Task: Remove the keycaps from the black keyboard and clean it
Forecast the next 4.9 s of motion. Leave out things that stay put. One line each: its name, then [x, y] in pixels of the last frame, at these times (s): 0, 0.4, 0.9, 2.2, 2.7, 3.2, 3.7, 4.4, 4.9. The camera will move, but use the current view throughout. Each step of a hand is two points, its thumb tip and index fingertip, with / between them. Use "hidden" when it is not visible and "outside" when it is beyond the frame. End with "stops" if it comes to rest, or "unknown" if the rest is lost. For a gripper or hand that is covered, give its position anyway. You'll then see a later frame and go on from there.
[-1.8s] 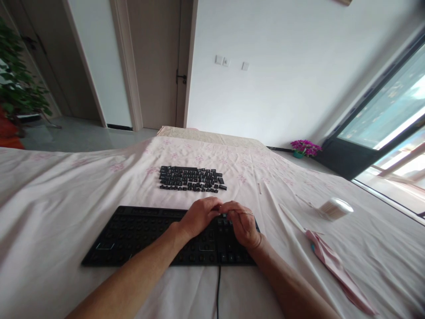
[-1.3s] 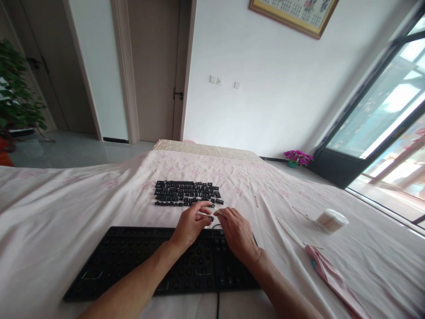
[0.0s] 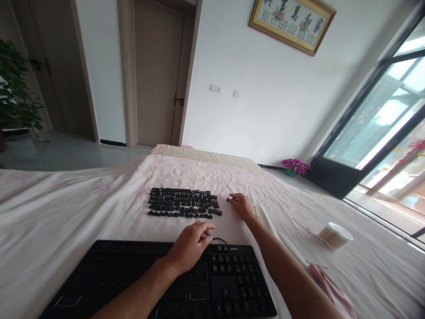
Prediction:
wire keycap puller: [237, 200] [242, 217] [232, 240] [232, 233] [237, 250] [228, 230] [242, 210] [241, 201] [240, 229]
black keycap: hidden hidden hidden hidden hidden [216, 233] [231, 208] [231, 199] [233, 202]
left hand: [210, 239]/[217, 229] [211, 241]/[218, 233] [214, 244]/[220, 241] [222, 251]/[220, 254] [224, 244]/[224, 252] [219, 237]/[218, 219] [216, 237]/[219, 217] [215, 238]/[222, 227] [216, 239]/[224, 235]
right hand: [231, 198]/[230, 197] [241, 203]/[232, 209] [226, 238]/[223, 242] [226, 234]/[223, 247] [228, 247]/[222, 252] [224, 232]/[217, 227] [234, 211]/[233, 209] [236, 198]/[235, 197] [241, 217]/[230, 219]

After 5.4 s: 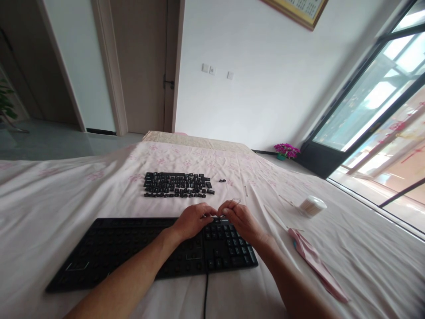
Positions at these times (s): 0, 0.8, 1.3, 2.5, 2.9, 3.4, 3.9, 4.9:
wire keycap puller: [226, 210] [224, 214] [225, 209] [225, 210] [223, 210] [239, 186] [236, 181] [237, 199]
black keycap: hidden hidden hidden [214, 213] [213, 211] [232, 183] [228, 180] [226, 183]
left hand: [213, 219]/[218, 217] [217, 219]/[217, 221] [215, 221]/[218, 223] [212, 214]/[219, 206] [213, 213]/[216, 196] [212, 213]/[218, 203] [213, 212]/[220, 206] [205, 214]/[212, 214]
right hand: [223, 208]/[219, 215] [215, 214]/[212, 220] [220, 209]/[215, 220] [224, 210]/[215, 203] [216, 209]/[214, 209] [234, 182]/[233, 183] [231, 179]/[230, 179] [239, 190]/[232, 192]

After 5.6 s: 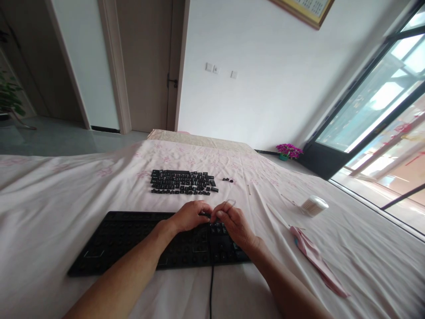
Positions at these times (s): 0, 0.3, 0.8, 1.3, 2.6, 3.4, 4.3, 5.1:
wire keycap puller: [224, 209] [222, 216] [224, 215] [228, 216] [225, 219] [223, 206] [236, 185] hidden
black keycap: hidden hidden hidden hidden hidden [217, 207] [228, 183] [225, 182]
left hand: [212, 219]/[214, 219] [213, 223]/[215, 221] [213, 225]/[215, 224] [217, 224]/[217, 225] [215, 227]/[217, 225] [211, 210]/[214, 194] [214, 217]/[222, 213] [215, 216]/[223, 216]
right hand: [217, 211]/[214, 218] [215, 214]/[211, 224] [216, 214]/[213, 223] [224, 213]/[217, 222] [220, 217]/[213, 227] [221, 209]/[212, 204] [231, 183]/[229, 182] [236, 182]/[234, 179]

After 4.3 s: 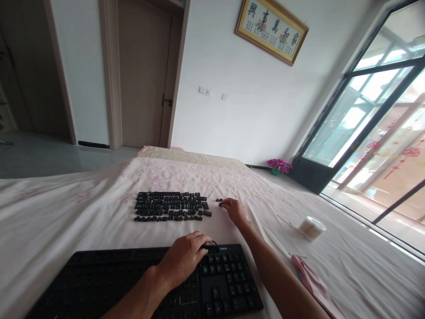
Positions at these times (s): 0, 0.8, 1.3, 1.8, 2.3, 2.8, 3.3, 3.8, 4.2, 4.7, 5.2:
wire keycap puller: [230, 207] hidden hidden hidden hidden hidden hidden hidden hidden hidden [223, 232]
right hand: [224, 205]/[222, 204] [229, 203]/[227, 199] [227, 198]/[226, 199] [230, 203]/[226, 198] [227, 200]/[225, 201] [227, 197]/[226, 199] [225, 203]/[222, 200] [224, 201]/[221, 197] [226, 202]/[225, 199] [231, 194]/[226, 195] [224, 222]/[219, 221]

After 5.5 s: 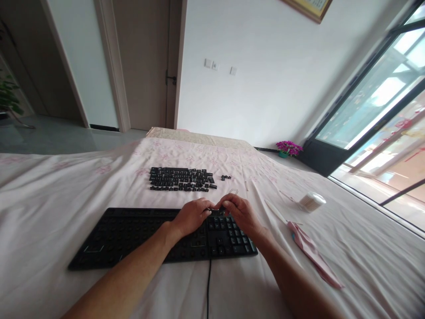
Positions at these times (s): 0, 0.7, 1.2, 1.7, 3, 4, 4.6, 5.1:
black keyboard: [167, 235] [137, 254] [125, 257] [123, 260] [129, 251] [135, 247] [119, 260] [119, 258]
wire keycap puller: [224, 208] [205, 220] [193, 216] [196, 223] [233, 185] [237, 180] [208, 203] [194, 216]
left hand: [210, 211]/[215, 210] [189, 220]/[195, 215] [180, 229]/[185, 224] [190, 225]/[186, 227] [179, 220]/[189, 214] [181, 221]/[191, 218] [177, 218]/[186, 216] [181, 221]/[188, 220]
right hand: [224, 200]/[220, 206] [198, 217]/[190, 223] [190, 211]/[184, 221] [193, 219]/[184, 228] [227, 181]/[226, 183] [231, 176]/[229, 177] [204, 190]/[198, 196] [189, 212]/[187, 220]

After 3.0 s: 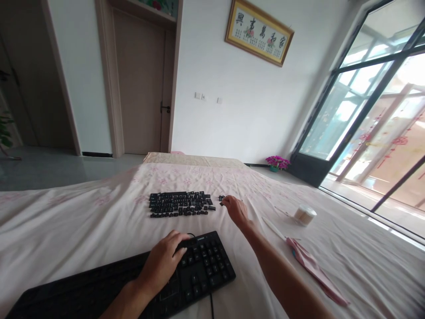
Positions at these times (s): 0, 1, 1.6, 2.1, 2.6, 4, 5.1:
black keyboard: [133, 288] [138, 283] [123, 300] [123, 298] [122, 301] [123, 300] [136, 289]
wire keycap puller: [230, 206] [233, 200] [209, 226] [198, 240] [197, 244] [204, 248] [210, 229]
left hand: [182, 247]/[192, 239] [184, 248]/[193, 243] [180, 245]/[189, 242] [184, 248]/[191, 246] [189, 248]/[193, 252] [196, 248]/[197, 248] [188, 242]/[192, 231]
right hand: [224, 201]/[224, 204] [227, 196]/[226, 197] [205, 213]/[200, 220] [193, 237]/[191, 246] [191, 243]/[188, 254] [202, 241]/[195, 252] [203, 231]/[201, 229]

